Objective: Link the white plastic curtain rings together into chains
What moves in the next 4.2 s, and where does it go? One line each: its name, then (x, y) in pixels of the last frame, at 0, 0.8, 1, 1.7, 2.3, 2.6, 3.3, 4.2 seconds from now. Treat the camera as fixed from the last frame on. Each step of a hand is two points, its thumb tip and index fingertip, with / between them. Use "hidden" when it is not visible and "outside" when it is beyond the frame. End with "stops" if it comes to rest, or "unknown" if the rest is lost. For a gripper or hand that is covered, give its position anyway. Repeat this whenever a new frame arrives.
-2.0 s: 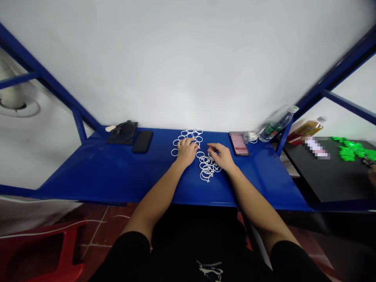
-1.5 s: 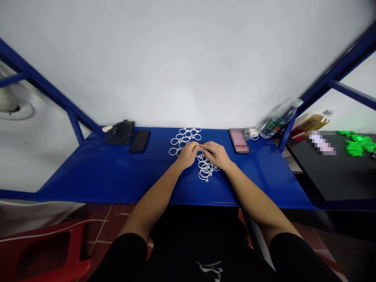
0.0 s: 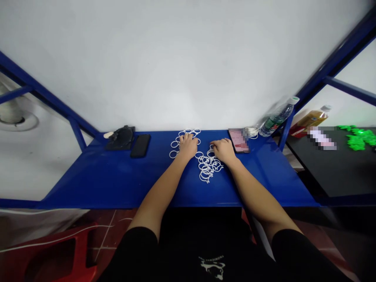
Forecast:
white plastic curtain ring: hidden (201, 148) (203, 147) (205, 147) (203, 146) (210, 142) hidden hidden
white plastic curtain ring: (173, 154) (173, 154) (173, 154) (173, 154) (173, 154) (176, 153) (183, 150) (200, 143)
left hand: (196, 143)/(198, 144) (200, 146)/(201, 147) (201, 146)/(203, 146) (201, 146)/(207, 145) (199, 146)/(206, 142) (186, 141)/(185, 138) (181, 148)/(181, 151) (201, 148)/(201, 149)
right hand: (214, 146)/(210, 144) (204, 148)/(202, 144) (203, 151)/(202, 146) (208, 145)/(207, 147) (205, 147)/(205, 149) (208, 145)/(210, 147) (203, 152)/(202, 148) (204, 149)/(202, 142)

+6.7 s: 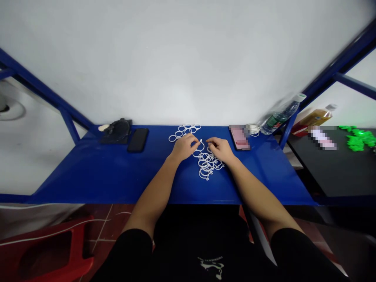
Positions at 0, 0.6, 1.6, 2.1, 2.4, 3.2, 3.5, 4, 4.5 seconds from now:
white plastic curtain ring: (200, 146) (203, 147) (208, 149) hidden hidden hidden hidden hidden hidden
white plastic curtain ring: hidden hidden hidden hidden (188, 137) (211, 142) (212, 143) hidden hidden
left hand: (198, 142)/(197, 144) (201, 143)/(200, 145) (207, 148)/(203, 147) (185, 140)/(185, 141) (189, 138)/(190, 139) (208, 148)/(212, 146) (209, 150)/(210, 150) (183, 139)/(182, 137) (188, 134)/(189, 134)
right hand: (209, 144)/(205, 143) (209, 144)/(205, 139) (212, 146)/(209, 150) (210, 146)/(205, 147) (210, 148)/(205, 150) (216, 143)/(209, 142) (217, 142)/(210, 142) (210, 141)/(205, 141) (207, 142)/(207, 147)

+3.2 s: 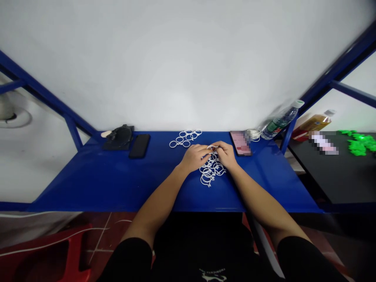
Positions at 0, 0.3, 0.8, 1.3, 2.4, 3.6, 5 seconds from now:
white plastic curtain ring: (186, 143) (186, 143) (186, 143) (193, 141) (203, 152) hidden hidden
white plastic curtain ring: (189, 137) (189, 137) (189, 137) (189, 137) (189, 137) (205, 146) (210, 151)
left hand: (210, 154)/(213, 151) (210, 155)/(211, 155) (184, 144)/(183, 142) (189, 139)/(190, 139) (199, 151)/(203, 152) (201, 145)/(204, 145) (208, 152)/(211, 149)
right hand: (217, 148)/(210, 148) (218, 147)/(211, 147) (211, 146)/(206, 146) (208, 147)/(208, 152) (205, 152)/(202, 152) (208, 148)/(204, 141) (212, 153)/(211, 155)

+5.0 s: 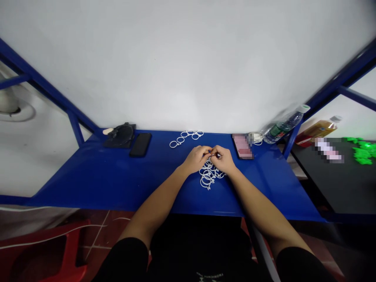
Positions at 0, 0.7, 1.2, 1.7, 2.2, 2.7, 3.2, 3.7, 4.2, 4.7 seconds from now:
white plastic curtain ring: (200, 133) (200, 134) (193, 143) (208, 150) (208, 149) (206, 151) (204, 153) (213, 149) hidden hidden
white plastic curtain ring: (195, 136) (195, 136) (195, 136) (195, 136) (195, 136) (195, 136) (195, 136) (194, 141) (194, 147) (205, 153)
left hand: (209, 154)/(212, 151) (200, 138)/(203, 133) (193, 145)/(195, 145) (207, 155)/(210, 155) (203, 150)/(205, 147) (204, 154)/(207, 150) (198, 152)/(204, 150) (195, 148)/(195, 143) (195, 149)/(197, 147) (201, 153)/(204, 148)
right hand: (213, 155)/(212, 157) (215, 151)/(208, 151) (212, 154)/(207, 156) (210, 150)/(208, 144) (208, 151)/(209, 144) (207, 152)/(206, 146) (205, 155)/(203, 153) (213, 147)/(211, 143) (211, 149)/(208, 146) (206, 155)/(203, 153)

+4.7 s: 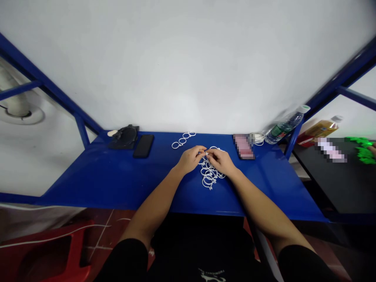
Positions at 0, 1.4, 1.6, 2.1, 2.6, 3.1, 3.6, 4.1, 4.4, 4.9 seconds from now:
white plastic curtain ring: (176, 145) hidden (204, 151) (211, 155) hidden hidden hidden hidden hidden hidden
white plastic curtain ring: (182, 141) (182, 141) (182, 141) (182, 141) (182, 141) (192, 146) (205, 155) (211, 157) stops
left hand: (203, 153)/(205, 149) (182, 143)/(183, 144) (200, 150)/(203, 152) (208, 156)/(210, 158) (182, 146)/(182, 142) (192, 149)/(192, 150) (206, 154)/(202, 160) (209, 157)/(206, 166) stops
right hand: (208, 156)/(205, 153) (215, 150)/(210, 145) (209, 154)/(204, 146) (213, 155)/(210, 156) (213, 152)/(209, 151) (211, 153)/(207, 151) (210, 156)/(206, 156) (212, 158)/(210, 159) stops

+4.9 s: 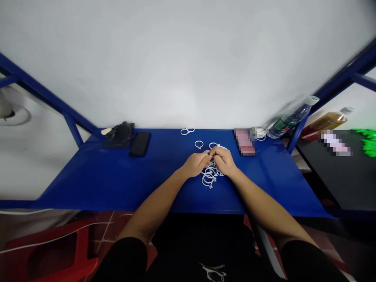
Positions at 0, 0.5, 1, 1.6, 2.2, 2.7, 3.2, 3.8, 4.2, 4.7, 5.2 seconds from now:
white plastic curtain ring: (210, 154) (218, 154) hidden hidden hidden hidden hidden hidden hidden hidden hidden
white plastic curtain ring: (184, 132) (184, 132) (184, 133) (191, 138) (207, 150) (208, 151) (208, 151) (206, 152) (213, 149) hidden hidden
white plastic curtain ring: (191, 130) (191, 130) (191, 134) (188, 139) (185, 146) (185, 146) (185, 146) (185, 146) (186, 146) (196, 136) (210, 147)
left hand: (211, 156)/(207, 165) (194, 143)/(194, 142) (189, 137)/(189, 136) (191, 139)/(191, 142) (209, 151)/(206, 147) (208, 153)/(208, 153) (206, 152)/(207, 153) (201, 150)/(206, 151) (190, 146)/(190, 144) (194, 141)/(196, 140) (207, 151)/(210, 149)
right hand: (215, 156)/(212, 159) (220, 149)/(213, 152) (220, 149)/(212, 153) (210, 152)/(206, 150) (209, 151)/(205, 148) (209, 152)/(204, 149) (209, 152)/(205, 150) (207, 153)/(203, 151) (217, 146)/(213, 142) (217, 145)/(215, 138) (215, 148)/(208, 145)

